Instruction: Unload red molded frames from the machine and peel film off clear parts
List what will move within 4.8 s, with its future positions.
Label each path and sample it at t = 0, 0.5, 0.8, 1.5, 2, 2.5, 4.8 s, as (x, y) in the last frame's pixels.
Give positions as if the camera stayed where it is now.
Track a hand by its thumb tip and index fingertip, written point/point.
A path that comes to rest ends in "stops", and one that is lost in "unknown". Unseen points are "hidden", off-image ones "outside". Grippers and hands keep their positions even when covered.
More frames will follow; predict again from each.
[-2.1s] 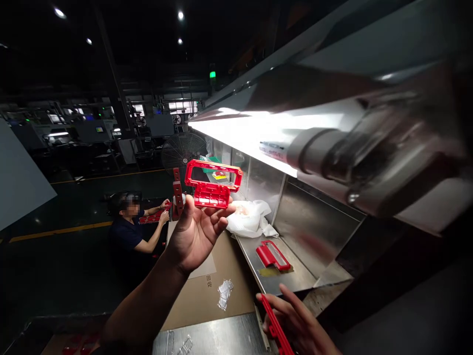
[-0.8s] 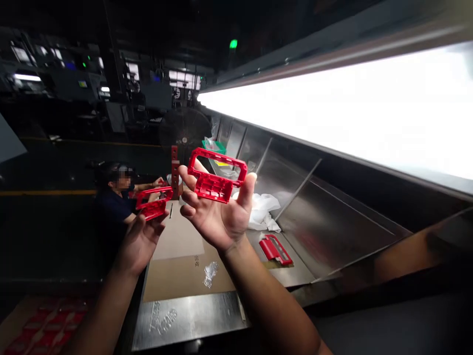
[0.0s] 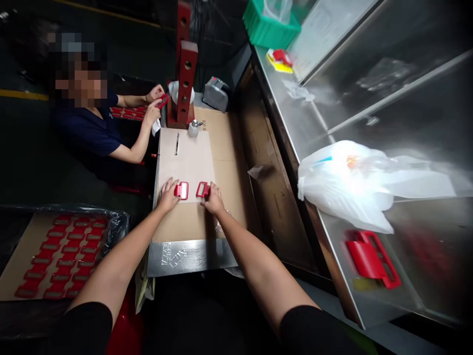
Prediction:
clear plastic window piece: (223, 223) (223, 223) (223, 223) (242, 244) (271, 331) outside hidden
left hand: (180, 195)/(178, 182) (186, 254)/(190, 245) (202, 247)/(208, 240) (216, 226)/(216, 222) (228, 269)/(225, 262) outside unknown
right hand: (202, 203)/(211, 184) (222, 222)/(224, 216) (223, 225)/(225, 222) (234, 245)/(232, 246) (258, 331)/(256, 326) outside unknown

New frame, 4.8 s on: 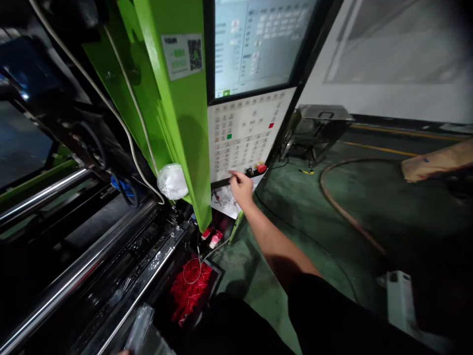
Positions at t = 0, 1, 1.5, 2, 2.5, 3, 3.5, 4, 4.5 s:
clear plastic window piece: hidden (124, 329) (112, 354) (111, 354) outside outside outside outside outside
clear plastic window piece: hidden (121, 336) outside outside (102, 352) outside outside outside outside
thin metal rod with white suction tip: hidden hidden outside outside outside (170, 353) outside outside outside

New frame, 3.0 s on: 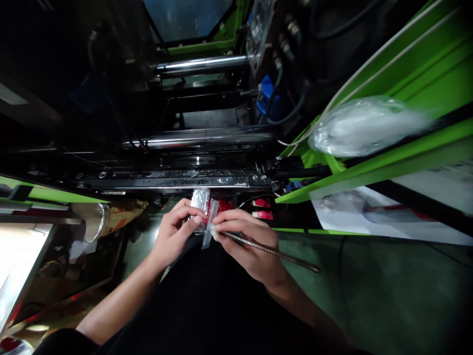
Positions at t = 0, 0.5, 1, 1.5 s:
clear plastic window piece: (210, 223) (207, 231) (204, 230) (210, 205)
thin metal rod with white suction tip: (266, 250) (262, 250) (259, 245) (259, 242)
left hand: (202, 217)/(207, 219) (202, 220)/(203, 226) (201, 215)/(200, 220) (190, 211)/(191, 215)
right hand: (219, 235)/(215, 232) (217, 239)/(213, 237) (214, 239)/(209, 235) (219, 220)/(212, 211)

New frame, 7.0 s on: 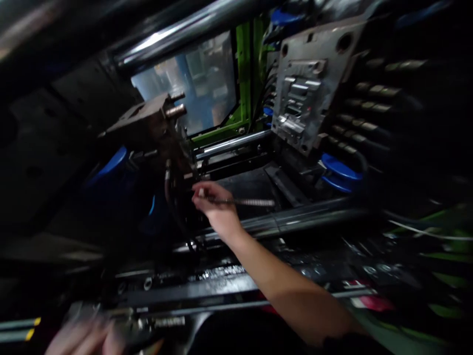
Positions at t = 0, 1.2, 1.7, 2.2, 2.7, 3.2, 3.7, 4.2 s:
clear plastic window piece: (92, 318) (223, 289) (241, 330) (252, 324) (253, 317) (248, 282) (253, 285) (256, 291)
thin metal rod with white suction tip: (236, 201) outside outside outside (370, 342) outside outside outside
left hand: (134, 283)/(125, 277) (240, 343)/(231, 300) (239, 331)/(229, 323) (244, 319)/(242, 318) (242, 314)/(242, 314) (230, 284)/(232, 280) (240, 294)/(242, 290) (244, 313)/(249, 299)
right hand: (194, 196)/(194, 189) (242, 321)/(256, 304) (263, 347)/(269, 330) (270, 323)/(272, 315) (270, 318)/(273, 311) (277, 314)/(292, 314) (261, 309)/(260, 309) (272, 311)/(264, 306)

